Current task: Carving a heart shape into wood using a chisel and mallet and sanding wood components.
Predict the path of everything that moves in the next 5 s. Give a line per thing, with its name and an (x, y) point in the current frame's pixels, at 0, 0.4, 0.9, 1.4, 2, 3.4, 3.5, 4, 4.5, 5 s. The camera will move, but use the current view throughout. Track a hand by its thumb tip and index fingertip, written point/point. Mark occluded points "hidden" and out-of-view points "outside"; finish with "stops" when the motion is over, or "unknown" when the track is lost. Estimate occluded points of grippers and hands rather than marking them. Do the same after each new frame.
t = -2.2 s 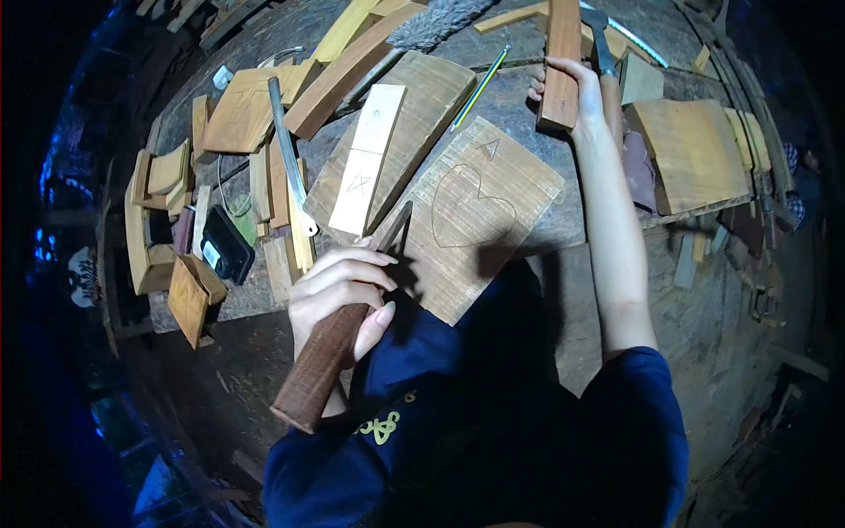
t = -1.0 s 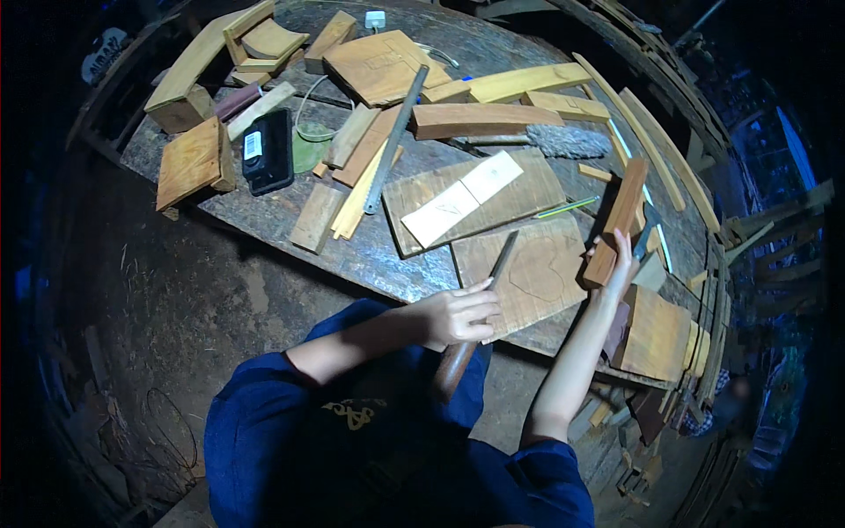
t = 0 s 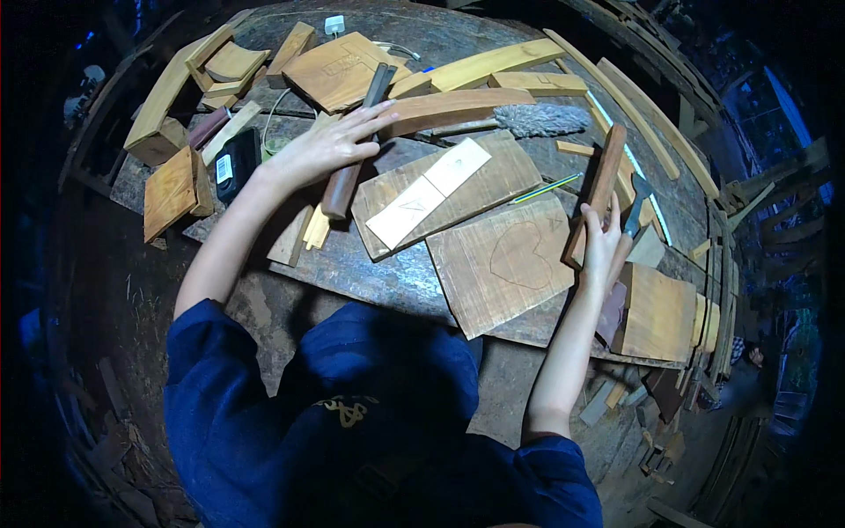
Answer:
narrow chisel with dark wooden handle: (355, 143) (373, 120) (356, 141) stops
reddish-brown wooden block mallet: (597, 195) (598, 195) (598, 197) (595, 195) (581, 187) stops
folded maroon sandpaper: (611, 312) (611, 312) (611, 312) (611, 312) (611, 312) (473, 295) (474, 295) (477, 297) (485, 313) (531, 275)
left hand: (358, 156)/(358, 149) (378, 171)/(392, 157) (445, 227)/(454, 177) (404, 245)/(406, 200) (406, 227)/(403, 189) (469, 263)/(462, 229) (468, 262)/(461, 230) (472, 264)/(463, 230) (480, 282)/(472, 245) (444, 262)/(409, 197)
right hand: (583, 206)/(610, 192) (583, 206)/(610, 192) (580, 208)/(605, 197) (590, 203)/(614, 197) (589, 355)/(596, 350) (469, 337)/(479, 319) (459, 341)/(472, 318) (458, 336)/(471, 310) (455, 333)/(463, 313) (496, 302)/(501, 288)

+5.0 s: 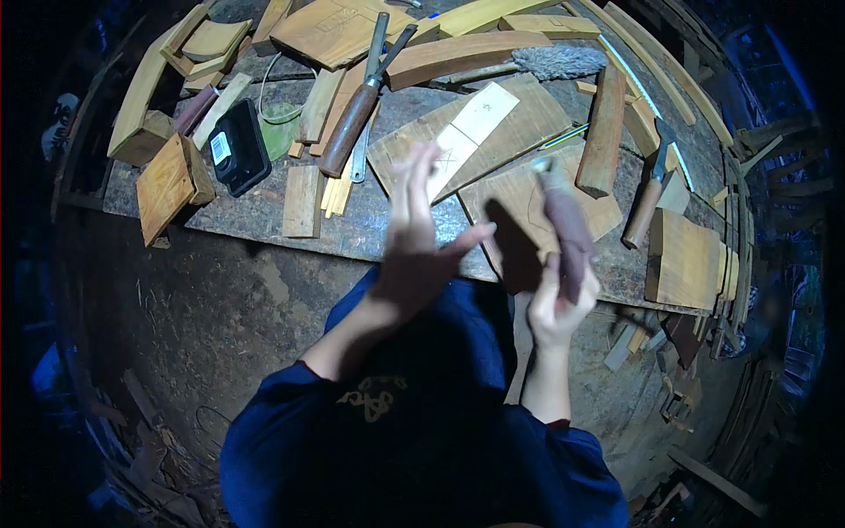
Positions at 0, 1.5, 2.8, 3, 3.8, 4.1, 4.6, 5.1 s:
folded maroon sandpaper: (566, 224) (571, 220) (613, 210) (607, 203) (500, 249) (593, 199) (537, 227) (574, 203)
small pale wood strip with star drawing: (462, 139) (538, 239) (547, 232) (536, 223) (561, 220) (534, 233) (538, 230) (524, 236)
left hand: (484, 218)/(439, 150) (489, 294)/(501, 231) (489, 275)/(488, 238) (489, 261)/(489, 236) (490, 265)/(494, 255) (498, 251)/(509, 237) (489, 256)/(497, 245) (487, 263)/(486, 241)
right hand: (541, 257)/(545, 242) (556, 240)/(561, 257) (614, 231)/(611, 229) (601, 223)/(600, 232) (493, 274)/(506, 262) (582, 219)/(587, 231) (535, 250)/(539, 242) (573, 220)/(576, 219)

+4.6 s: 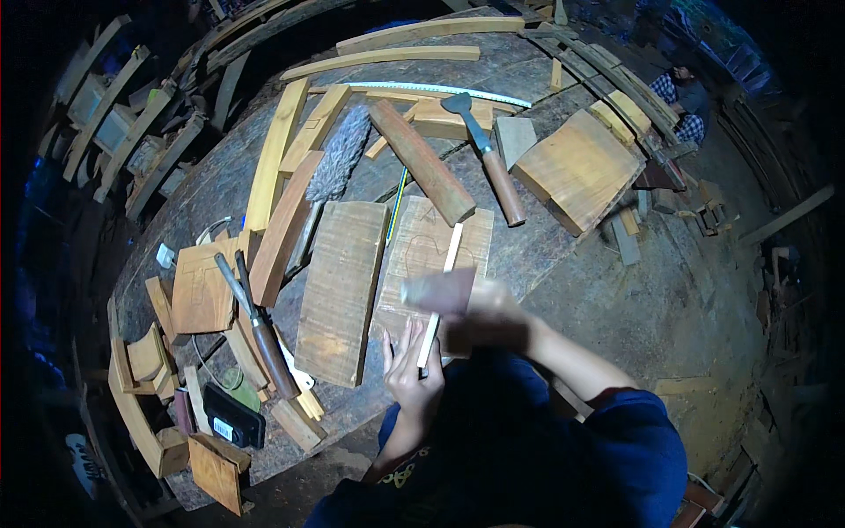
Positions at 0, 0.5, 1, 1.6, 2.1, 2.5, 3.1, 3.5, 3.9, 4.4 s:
folded maroon sandpaper: (440, 290) (452, 231) (466, 234) (457, 207) (428, 284) (423, 300) (417, 320) (445, 205) (477, 180) (425, 309)
small pale wood strip with star drawing: (441, 293) (435, 312) (445, 317) (434, 289) (430, 283) (433, 284) (429, 286) (424, 291) (433, 277) (437, 273)
left hand: (430, 344)/(427, 332) (432, 351)/(418, 338) (428, 356)/(418, 343) (428, 331)/(418, 316) (421, 334)/(412, 320) (422, 334)/(413, 323) (417, 348)/(414, 341) (421, 336)/(411, 322) (432, 336)/(398, 308) (435, 330)/(396, 315)
right hand: (447, 317)/(444, 309) (456, 259)/(459, 254) (461, 260)/(464, 255) (452, 233)/(458, 234) (437, 308)/(443, 300) (431, 322)/(443, 322) (428, 344)/(437, 344) (453, 228)/(455, 227) (474, 208)/(475, 207) (438, 331)/(448, 324)

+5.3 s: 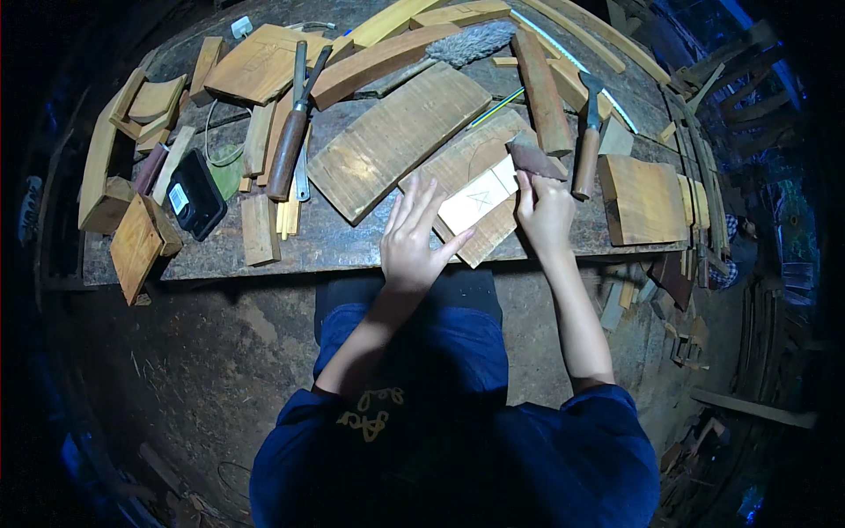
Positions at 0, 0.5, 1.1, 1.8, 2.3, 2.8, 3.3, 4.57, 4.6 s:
folded maroon sandpaper: (535, 158) (548, 165) (540, 162) (558, 151) (521, 167) (494, 187) (606, 164) (537, 151) (537, 151)
small pale wood strip with star drawing: (483, 193) (481, 193) (481, 202) (488, 197) (489, 191) (495, 192) (476, 157) (404, 102) (404, 105)
left hand: (465, 230)/(439, 192) (458, 230)/(443, 195) (451, 228)/(445, 219) (439, 230)/(439, 217) (439, 228)/(440, 213) (438, 232)/(438, 221) (404, 199)/(417, 180) (417, 195)/(423, 195) (424, 203)/(430, 199)
right hand: (523, 175)/(530, 187) (535, 183)/(535, 191) (527, 186)/(528, 179) (541, 171)/(539, 185) (508, 195)/(508, 195) (488, 213)/(491, 209) (600, 177)/(590, 180) (596, 122)/(594, 126) (609, 106)/(605, 105)

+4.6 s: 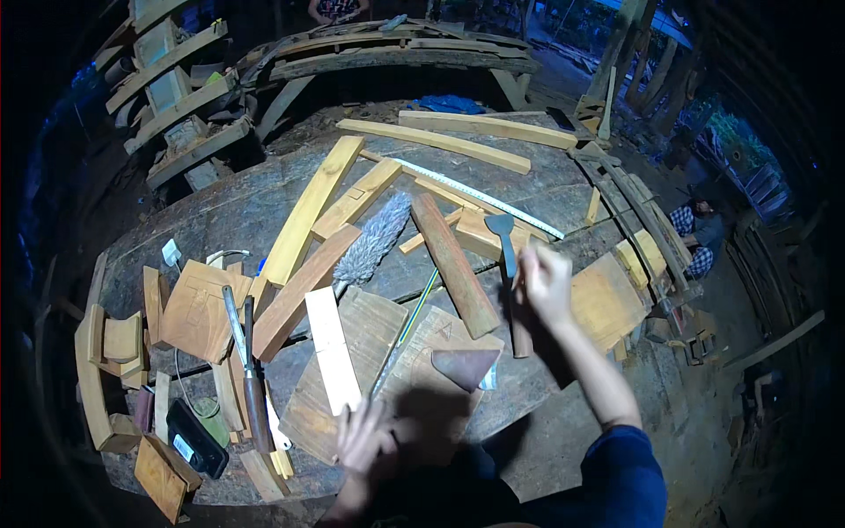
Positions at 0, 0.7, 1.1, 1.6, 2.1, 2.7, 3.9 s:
long yellow plank with pencil lines: (437, 139) (437, 139) (423, 143) (466, 132) (462, 245) (453, 434) (421, 353)
left hand: (386, 427)/(390, 419) (412, 370)/(420, 356) (410, 377)/(418, 362) (399, 426)/(410, 409) (365, 417)/(327, 406) (366, 465)/(342, 432) (250, 406)/(234, 400)
right hand: (522, 260)/(518, 258) (500, 167)/(515, 149) (487, 172)/(507, 159) (509, 162)/(535, 149) (618, 330)/(641, 297) (580, 413)/(588, 370) (561, 326)/(561, 297)

